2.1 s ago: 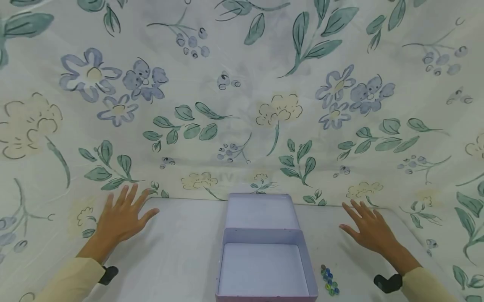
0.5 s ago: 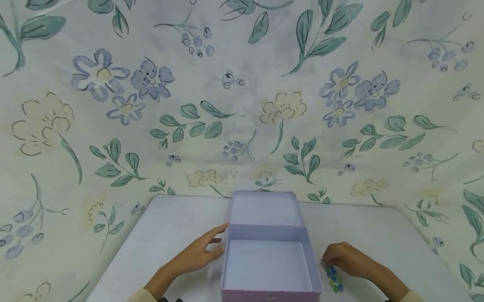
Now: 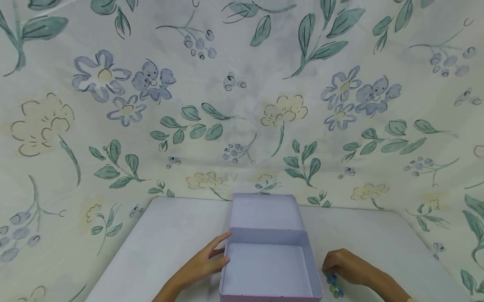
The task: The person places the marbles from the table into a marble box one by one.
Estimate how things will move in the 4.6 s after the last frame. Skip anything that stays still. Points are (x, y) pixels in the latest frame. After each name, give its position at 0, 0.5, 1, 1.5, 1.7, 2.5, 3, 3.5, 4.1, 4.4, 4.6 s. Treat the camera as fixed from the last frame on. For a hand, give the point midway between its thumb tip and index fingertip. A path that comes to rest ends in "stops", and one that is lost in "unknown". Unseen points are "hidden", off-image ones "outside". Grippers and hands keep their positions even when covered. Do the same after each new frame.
brown marble: (324, 267) (324, 266) (321, 243) (283, 234) (271, 237) (256, 254) (256, 257) (257, 254) (266, 257) stops
right hand: (311, 269) (309, 265) (307, 243) (271, 235) (260, 236) (244, 252) (243, 256) (245, 250) (263, 240) (283, 235) (300, 242)

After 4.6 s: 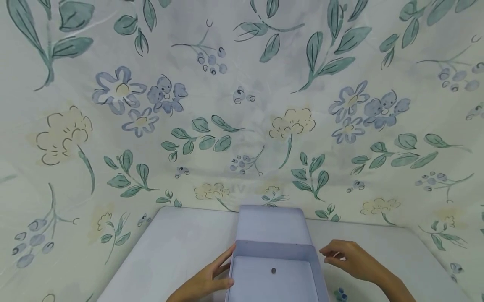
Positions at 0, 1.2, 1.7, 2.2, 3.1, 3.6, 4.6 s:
blue marble: (340, 290) hidden hidden hidden (280, 253) (264, 263) hidden
right hand: (308, 257) (314, 300) unknown

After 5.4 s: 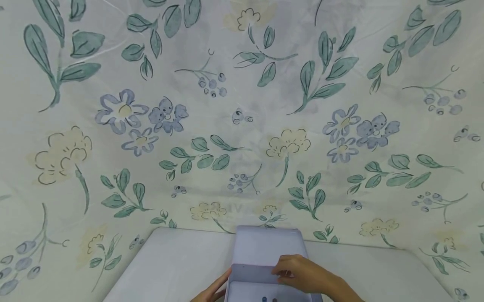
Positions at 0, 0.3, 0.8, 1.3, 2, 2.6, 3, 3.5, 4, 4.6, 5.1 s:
teal green marble: hidden hidden hidden outside outside outside outside (329, 284) (309, 268) (280, 267) (267, 282)
right hand: (262, 278) (288, 274) (323, 293) outside outside outside outside (315, 284) (294, 269) (266, 268) (253, 282)

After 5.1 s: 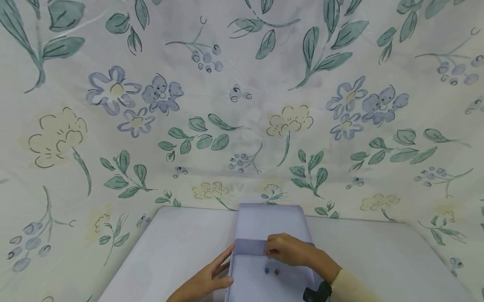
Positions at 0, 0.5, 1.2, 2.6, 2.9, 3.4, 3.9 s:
teal green marble: (268, 255) (270, 262) (270, 266) stops
right hand: (254, 255) (256, 262) (256, 265) (315, 257) (328, 277) (330, 291) (332, 283)

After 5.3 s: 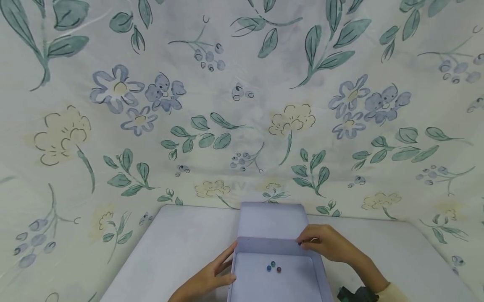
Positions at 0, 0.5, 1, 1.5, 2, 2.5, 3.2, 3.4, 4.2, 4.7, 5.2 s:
dark blue marble: (299, 243) (276, 248) (268, 256) (268, 259) (268, 264) stops
right hand: (285, 245) (263, 249) (255, 255) (253, 260) (254, 263) (254, 264) (267, 250) (280, 248) (326, 266) (330, 282) (323, 291)

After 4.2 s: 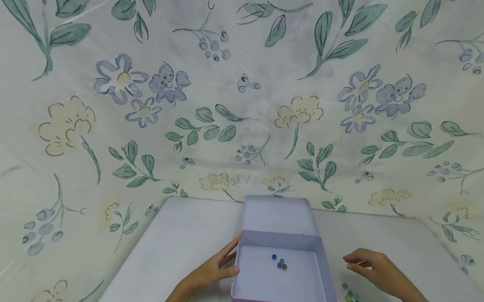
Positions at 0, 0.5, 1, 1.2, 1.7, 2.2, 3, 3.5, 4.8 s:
blue-green marble: (345, 286) (345, 286) (344, 287) (343, 286) (340, 279) (338, 263) (313, 245) (287, 240) (255, 259)
right hand: (330, 261) (333, 277) (326, 286) (326, 286) (326, 281) (324, 265) (298, 246) (274, 242) (243, 259)

